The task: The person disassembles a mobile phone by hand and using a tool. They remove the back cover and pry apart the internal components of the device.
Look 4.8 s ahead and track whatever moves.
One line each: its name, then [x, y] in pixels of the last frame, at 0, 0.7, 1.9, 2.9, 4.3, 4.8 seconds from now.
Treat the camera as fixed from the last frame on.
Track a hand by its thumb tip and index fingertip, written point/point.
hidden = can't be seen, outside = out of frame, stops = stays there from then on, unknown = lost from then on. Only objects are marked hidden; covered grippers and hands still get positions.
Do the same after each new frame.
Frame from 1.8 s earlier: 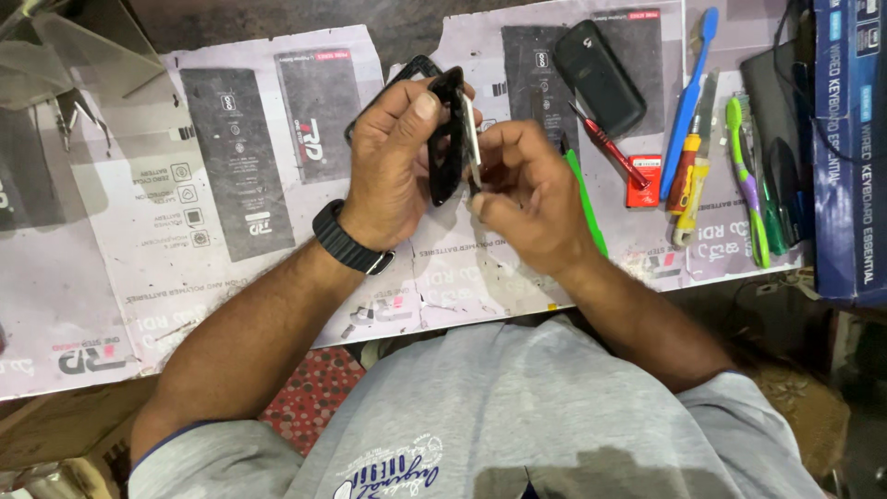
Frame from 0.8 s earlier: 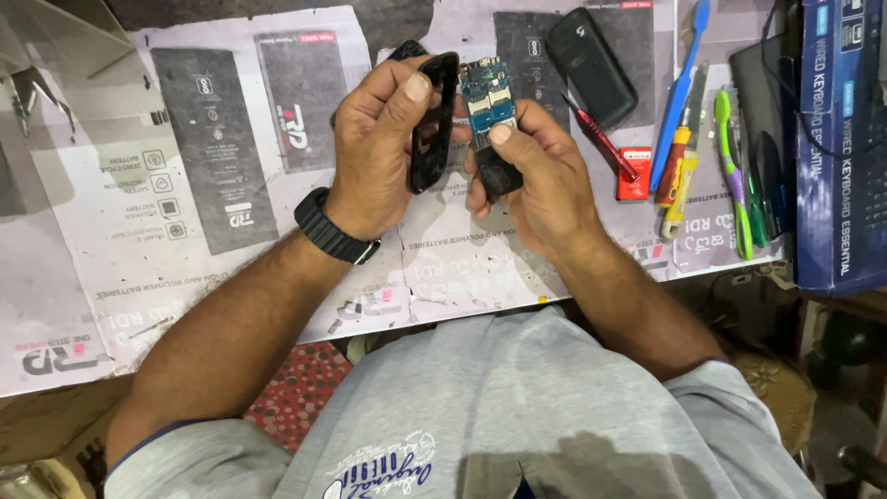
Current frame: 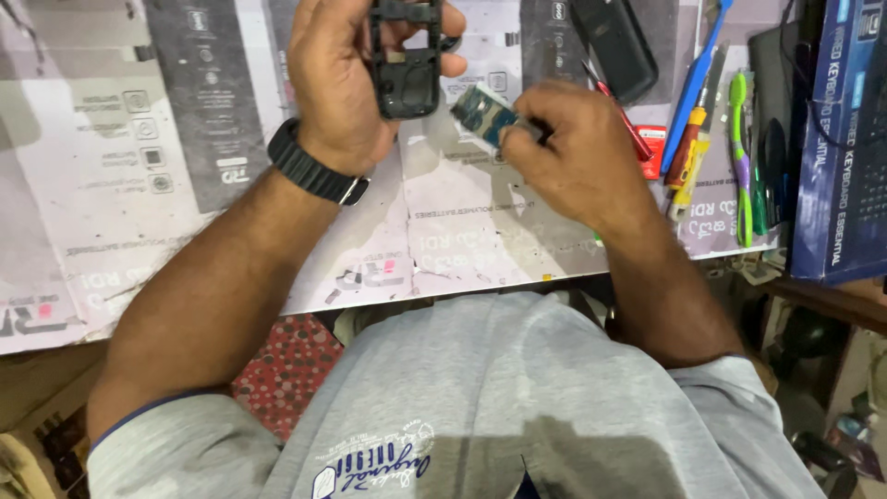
black phone inner frame: [406, 49] [451, 82] [462, 53] [462, 43] hidden hidden
blue phone circuit board with screen: [502, 125] [496, 151] [496, 151] [496, 151] [486, 158] [481, 164]
left hand: outside outside/[473, 25] [428, 53]/[462, 12] [432, 62]/[461, 6] unknown
right hand: [512, 136]/[523, 129] [549, 55]/[563, 20] [541, 70]/outside [518, 88]/outside [498, 184]/[507, 135] [490, 191]/[504, 151]

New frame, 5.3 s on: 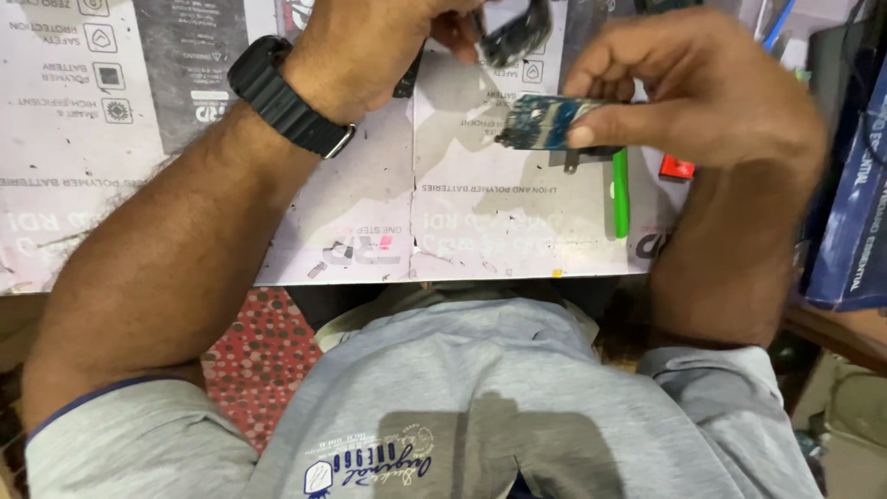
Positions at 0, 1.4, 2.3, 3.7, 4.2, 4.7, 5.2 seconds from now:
black phone inner frame: [510, 30] [511, 137] stops
blue phone circuit board with screen: [565, 125] [621, 58] [621, 60] [606, 57] [599, 64] [588, 76] [576, 86]
left hand: outside/[478, 9] [542, 92]/[544, 77] [524, 74]/[520, 80] [508, 84]/[501, 83] [527, 69]/[517, 68] [541, 68]/[549, 40] [539, 62]/[541, 60]
right hand: [581, 137]/[567, 111] [632, 60]/[613, 43] [623, 65]/[609, 47] [611, 64]/[604, 46] [591, 67]/[589, 38] [574, 90]/[569, 61] [566, 93]/[561, 67]

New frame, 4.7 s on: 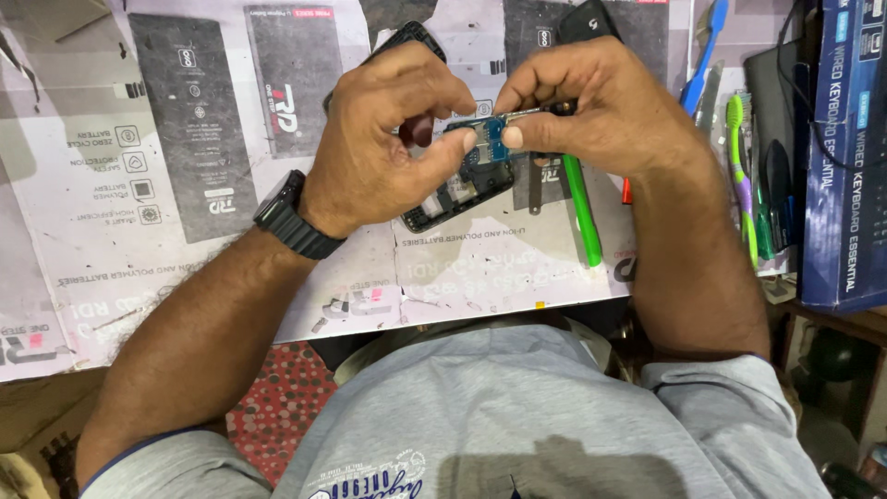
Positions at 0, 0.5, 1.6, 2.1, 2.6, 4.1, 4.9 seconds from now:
blue phone circuit board with screen: [504, 136] [497, 144] [516, 135] [542, 95] [517, 120] [496, 90] [497, 96]
left hand: [466, 134]/[467, 112] [465, 129]/[467, 126] [454, 113]/[457, 104] [437, 72]/[438, 70] [482, 160]/[462, 95] [471, 135]/[453, 98] [460, 132]/[458, 85]
right hand: [503, 144]/[496, 121] [495, 149]/[489, 128] [519, 119]/[517, 95] [551, 70]/[558, 52] [519, 103]/[524, 85] [609, 1]/[497, 43] [627, 12]/[520, 31]

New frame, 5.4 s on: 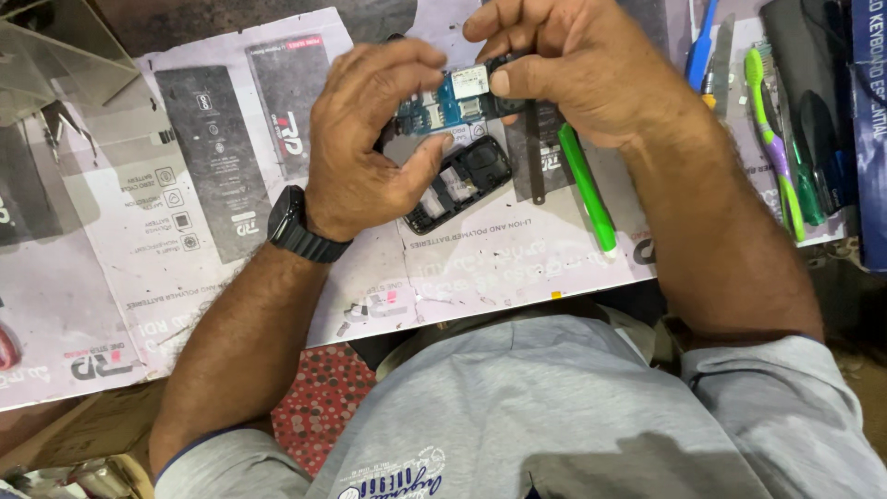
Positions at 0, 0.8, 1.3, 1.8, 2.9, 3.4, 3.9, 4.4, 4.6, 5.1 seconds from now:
blue phone circuit board with screen: [468, 97] [480, 97] [442, 117] [442, 99] [436, 83] [436, 81] stops
left hand: [441, 136]/[436, 85] [401, 84]/[385, 52] [392, 75]/[435, 97] [425, 105]/[443, 97] [414, 89]/[433, 78] [409, 84]/[431, 76] [409, 86]/[429, 80] [412, 89]/[434, 78] [413, 86]/[435, 75] [420, 88]/[438, 73]
right hand: [495, 83]/[473, 35] [504, 87]/[486, 69] [471, 111]/[466, 89] [480, 92]/[472, 30] [503, 96]/[478, 21] [509, 101]/[476, 18] [506, 101]/[476, 15] [504, 92]/[479, 18] [502, 87]/[481, 17] [501, 79]/[482, 18]

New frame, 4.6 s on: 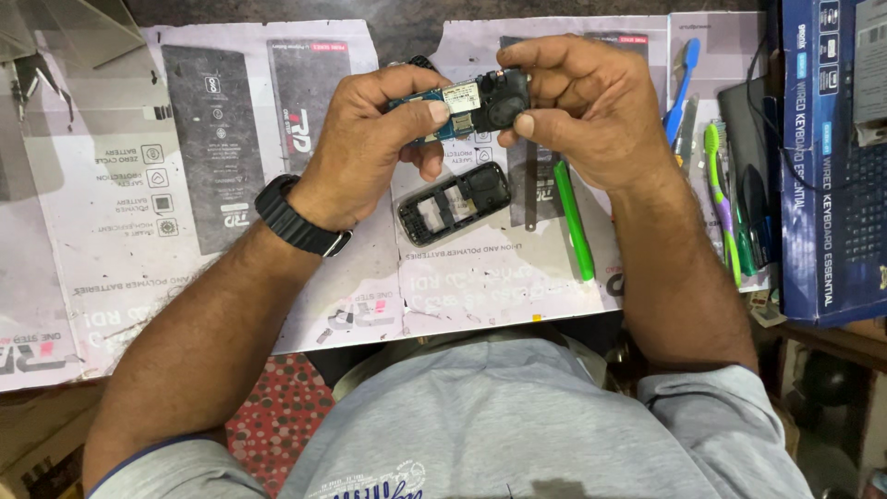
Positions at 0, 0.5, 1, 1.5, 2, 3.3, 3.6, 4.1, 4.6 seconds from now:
blue phone circuit board with screen: [460, 107] [464, 103] [466, 101] [467, 101] [466, 103] [471, 136] [466, 133] [487, 113] [516, 92]
left hand: [440, 108]/[460, 101] [445, 111]/[463, 100] [449, 110]/[464, 99] [449, 111]/[466, 99] [448, 110]/[465, 100] [458, 137]/[465, 95] [455, 134]/[457, 90] [440, 110]/[438, 75] [405, 79]/[397, 64]
right hand: [519, 120]/[506, 58] [518, 114]/[509, 59] [522, 119]/[512, 61] [522, 123]/[509, 54] [520, 121]/[508, 55] [517, 124]/[513, 107] [545, 115]/[516, 53] [527, 94]/[524, 56] [559, 58]/[566, 41]

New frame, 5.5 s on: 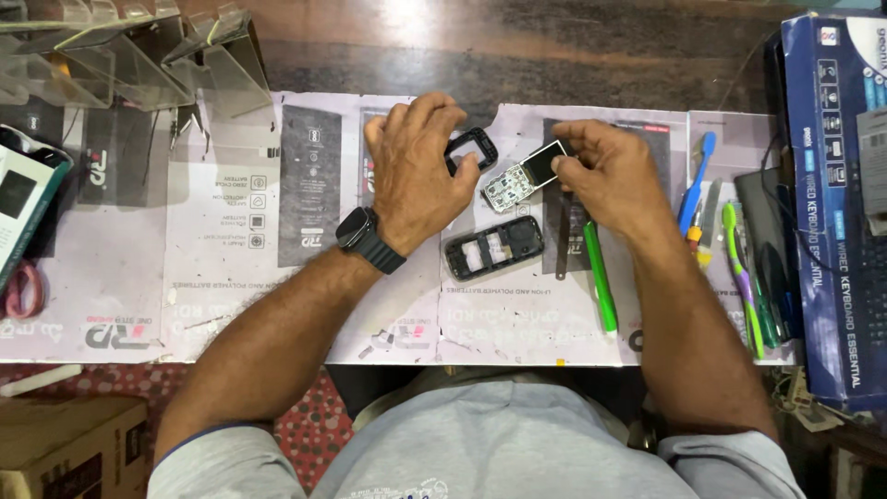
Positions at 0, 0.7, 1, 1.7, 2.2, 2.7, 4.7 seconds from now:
black phone inner frame: [493, 247] [493, 247] [493, 247] [493, 247] [504, 253] [510, 239] [503, 283]
blue phone circuit board with screen: [525, 176] [518, 183] [516, 196] [504, 205] [504, 205] [504, 205] hidden
black phone front cover: [460, 155] [460, 155] [460, 155] [460, 155] [460, 155] [460, 155] [423, 200]
thin dark metal blade: [564, 230] [564, 230] [564, 230] [564, 230] [564, 230] [569, 261] [572, 265]
left hand: [468, 160]/[461, 119] [460, 167]/[454, 131] [440, 166]/[440, 147] unknown
right hand: [556, 162]/[551, 134] [553, 165]/[554, 138] [551, 180]/[549, 152] unknown

